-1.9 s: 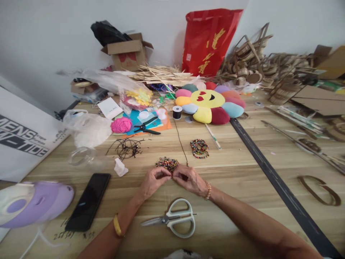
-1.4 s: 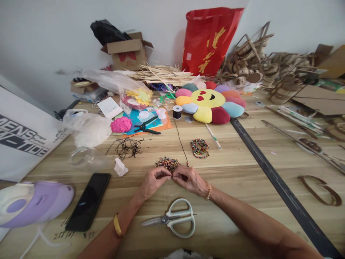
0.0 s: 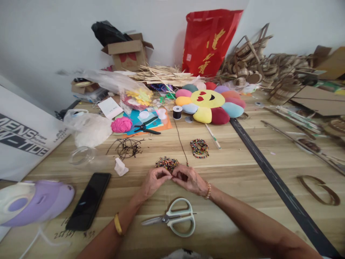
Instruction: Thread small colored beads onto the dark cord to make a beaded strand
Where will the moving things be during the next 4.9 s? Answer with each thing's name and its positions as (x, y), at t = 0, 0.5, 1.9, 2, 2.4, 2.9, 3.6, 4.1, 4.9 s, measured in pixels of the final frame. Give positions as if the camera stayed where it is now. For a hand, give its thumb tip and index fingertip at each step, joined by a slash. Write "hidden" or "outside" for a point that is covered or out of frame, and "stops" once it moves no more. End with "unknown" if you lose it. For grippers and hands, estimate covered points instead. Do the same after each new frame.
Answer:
dark cord with threaded beads: (188, 164) (188, 164) (187, 165) (187, 165) (188, 177) (186, 167) (183, 179) (189, 176) (189, 177)
right hand: (173, 179)/(174, 179) (173, 182)/(176, 181) (173, 180)/(174, 181) (173, 180)/(174, 181) (185, 160)/(184, 166) (174, 186)/(174, 186) (181, 176)/(181, 176) (190, 161)/(183, 161) (186, 163)/(183, 162)

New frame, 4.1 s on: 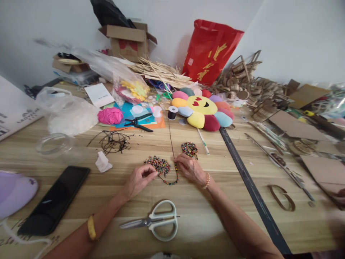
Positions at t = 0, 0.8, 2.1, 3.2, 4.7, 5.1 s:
dark cord with threaded beads: (177, 178) (177, 179) (175, 161) (174, 160) (175, 164) (176, 164)
left hand: (158, 173)/(155, 178) (157, 173)/(155, 177) (161, 178)/(168, 179) (158, 175)/(162, 177) (158, 176)/(159, 177) (158, 177)/(160, 177)
right hand: (179, 163)/(173, 162) (176, 165)/(173, 163) (168, 174)/(169, 176) (166, 173)/(167, 176) (164, 178)/(165, 181) (164, 178)/(164, 181)

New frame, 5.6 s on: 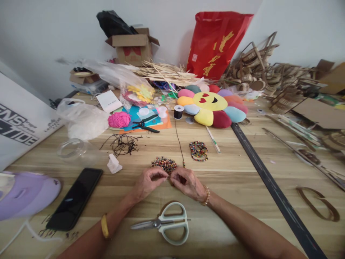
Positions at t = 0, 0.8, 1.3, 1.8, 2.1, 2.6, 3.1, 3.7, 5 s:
left hand: (166, 179)/(168, 179) (167, 179)/(168, 179) (168, 180)/(169, 180) (168, 181)/(168, 181) (168, 181)/(167, 181) (168, 181)/(166, 181) (168, 181)/(167, 182) (168, 179)/(166, 182) (158, 171)/(161, 174)
right hand: (172, 180)/(172, 183) (172, 180)/(172, 183) (171, 181)/(171, 184) (170, 181)/(171, 184) (170, 182)/(171, 184) (170, 182)/(171, 184) (169, 183)/(170, 184) (170, 186)/(172, 186) (172, 177)/(172, 181)

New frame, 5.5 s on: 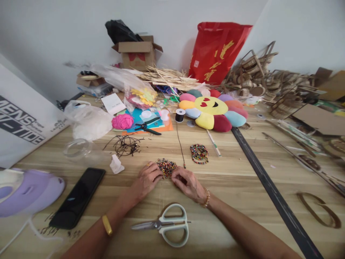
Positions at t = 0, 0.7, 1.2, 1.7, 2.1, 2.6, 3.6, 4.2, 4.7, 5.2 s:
left hand: (162, 175)/(163, 177) (162, 173)/(164, 176) (164, 173)/(165, 175) (164, 173)/(165, 175) (165, 175)/(167, 176) (167, 179)/(169, 179) (168, 180)/(169, 181) stops

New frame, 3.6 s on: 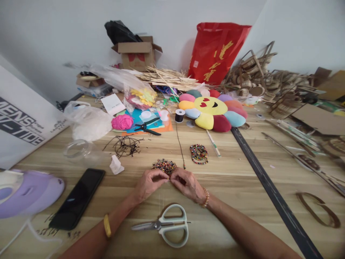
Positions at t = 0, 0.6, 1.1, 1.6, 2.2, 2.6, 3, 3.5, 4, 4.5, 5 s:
right hand: (172, 180)/(172, 183) (172, 180)/(172, 184) (171, 182)/(171, 184) (170, 183)/(172, 184) (170, 185)/(172, 186) (170, 186)/(171, 186) (170, 187)/(174, 187) (172, 182)/(171, 184) (173, 179)/(172, 183) stops

